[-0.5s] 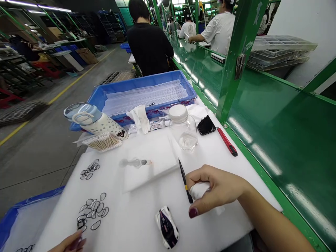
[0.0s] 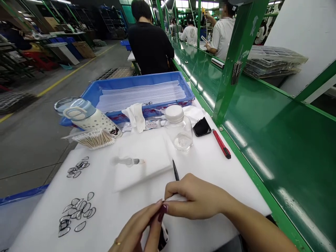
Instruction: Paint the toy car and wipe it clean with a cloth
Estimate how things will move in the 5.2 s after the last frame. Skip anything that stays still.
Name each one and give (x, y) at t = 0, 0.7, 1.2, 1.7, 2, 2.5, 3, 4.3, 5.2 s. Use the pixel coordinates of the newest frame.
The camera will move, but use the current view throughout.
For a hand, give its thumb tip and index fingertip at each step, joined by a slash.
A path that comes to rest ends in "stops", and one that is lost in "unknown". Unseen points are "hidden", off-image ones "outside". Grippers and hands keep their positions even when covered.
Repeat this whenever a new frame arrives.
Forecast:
white wiping cloth: (192, 199) (188, 205) (180, 240) outside outside (148, 248) (164, 230) (166, 226) (164, 231)
small black-rimmed clear window piece: hidden hidden outside outside outside outside (137, 247) hidden hidden
right hand: (159, 221)/(169, 210) (165, 229)/(176, 214) (175, 242)/(178, 247) outside outside outside (164, 234)/(161, 234) (160, 227)/(158, 227) (161, 237)/(157, 238)

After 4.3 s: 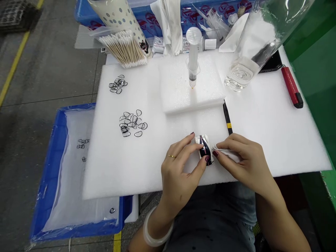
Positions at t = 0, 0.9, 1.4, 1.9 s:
right hand: (216, 151)/(214, 151) (221, 158)/(214, 157) unknown

